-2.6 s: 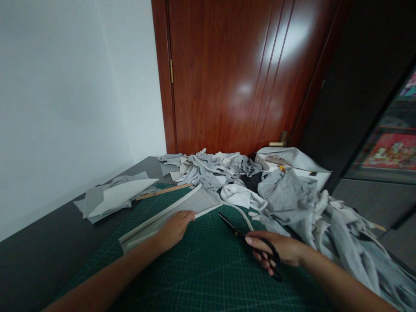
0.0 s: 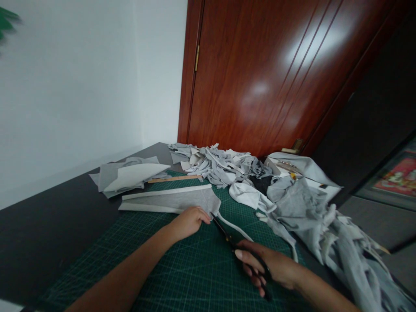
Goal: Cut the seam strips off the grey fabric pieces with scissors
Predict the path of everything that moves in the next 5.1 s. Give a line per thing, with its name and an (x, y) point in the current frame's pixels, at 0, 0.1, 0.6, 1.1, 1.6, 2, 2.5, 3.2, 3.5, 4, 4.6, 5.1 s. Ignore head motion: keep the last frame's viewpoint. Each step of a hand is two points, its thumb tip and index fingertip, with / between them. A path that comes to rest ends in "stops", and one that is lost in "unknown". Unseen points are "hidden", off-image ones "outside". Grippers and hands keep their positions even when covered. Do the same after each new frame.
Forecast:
black scissors: (237, 250) (237, 249) (235, 253) (233, 249) (234, 249) (235, 250) (234, 248) (229, 238) (232, 241) (224, 232) (224, 232) (221, 228)
right hand: (236, 251)/(238, 261) (234, 250)/(236, 260) (234, 247)/(235, 262) (232, 242)/(233, 257) (233, 245)/(237, 259) (232, 248)/(235, 257) (235, 242)/(235, 256) (227, 235)/(231, 246) (231, 238)/(233, 250) (224, 224)/(225, 240) (224, 223)/(225, 241) (220, 219)/(224, 236)

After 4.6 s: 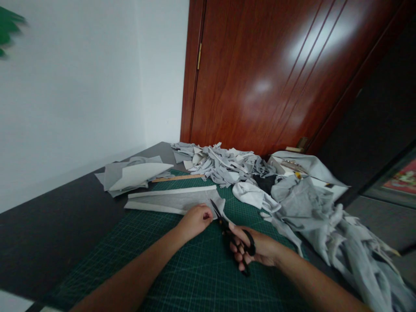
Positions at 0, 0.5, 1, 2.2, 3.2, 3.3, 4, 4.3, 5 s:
black scissors: (228, 231) (225, 227) (229, 232) (225, 224) (231, 231) (229, 229) (227, 227) (239, 238) (245, 240)
tapered grey fabric piece: (181, 201) (181, 200) (182, 201) (181, 206) (181, 214) (181, 214) (181, 215) (183, 222) (182, 218)
grey offcut with long seam strip: hidden hidden hidden hidden (261, 265) (260, 265) (259, 264) (271, 277) (241, 223)
left hand: (209, 219)/(212, 222) (210, 219)/(212, 222) (209, 220)/(212, 223) (214, 226)/(216, 228) (214, 216)/(206, 199) unknown
right hand: (229, 222)/(229, 240) (224, 219)/(228, 235) (229, 223)/(230, 240) (223, 219)/(227, 232) (229, 225)/(232, 239) (227, 222)/(231, 237) (226, 222)/(231, 234) (239, 234)/(241, 245) (246, 235)/(249, 251)

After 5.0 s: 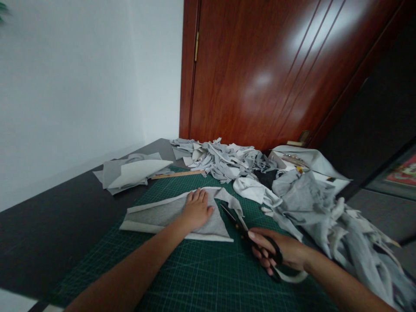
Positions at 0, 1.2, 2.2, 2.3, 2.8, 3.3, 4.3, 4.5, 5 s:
black scissors: (246, 235) (230, 220) (229, 212) (235, 211) (288, 225) (283, 229) (273, 236) (272, 243) (261, 243)
tapered grey fabric piece: (182, 215) (184, 216) (182, 216) (182, 216) (184, 205) (191, 226) (189, 206) (189, 202) (190, 203)
grey offcut with long seam strip: (242, 218) (256, 246) (256, 246) (256, 246) (267, 211) (263, 211) stops
left hand: (212, 206)/(208, 194) (214, 208)/(204, 192) (210, 204)/(203, 193) (210, 204)/(203, 193) (212, 199)/(211, 188) (213, 231)/(223, 211) (218, 212)/(221, 203) (219, 209)/(222, 206) (215, 210)/(224, 207)
right hand: (247, 231)/(250, 246) (225, 217)/(230, 225) (228, 209)/(231, 219) (235, 206)/(234, 216) (279, 220)/(288, 232) unknown

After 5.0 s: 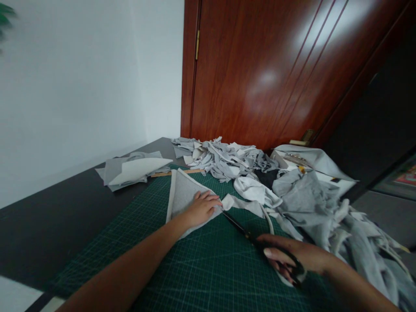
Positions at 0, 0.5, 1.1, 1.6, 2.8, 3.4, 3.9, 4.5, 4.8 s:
black scissors: (257, 244) (252, 241) (249, 238) (250, 238) (245, 233) (238, 223) (246, 234) (248, 239) (241, 231)
tapered grey fabric piece: (188, 201) (188, 201) (187, 200) (187, 200) (187, 201) (187, 201) (188, 205) (191, 221) (192, 221)
left hand: (213, 209)/(222, 206) (215, 210)/(221, 205) (217, 210)/(220, 202) (217, 211)/(220, 203) (217, 212)/(219, 197) (216, 212)/(217, 191) (218, 215)/(219, 193) (213, 210)/(214, 200) (217, 216)/(216, 199)
right hand: (265, 250)/(254, 247) (256, 238)/(256, 248) (253, 239)/(250, 243) (254, 241)/(249, 241) (246, 231)/(250, 242) (236, 225)/(242, 232) (251, 238)/(249, 243) (253, 245)/(247, 248) (242, 235)/(242, 241)

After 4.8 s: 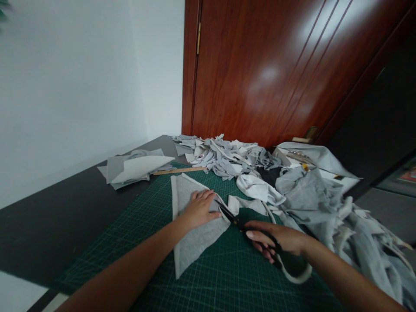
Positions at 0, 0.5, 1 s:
right hand: (247, 233)/(246, 238) (254, 238)/(249, 239) (240, 225)/(243, 233)

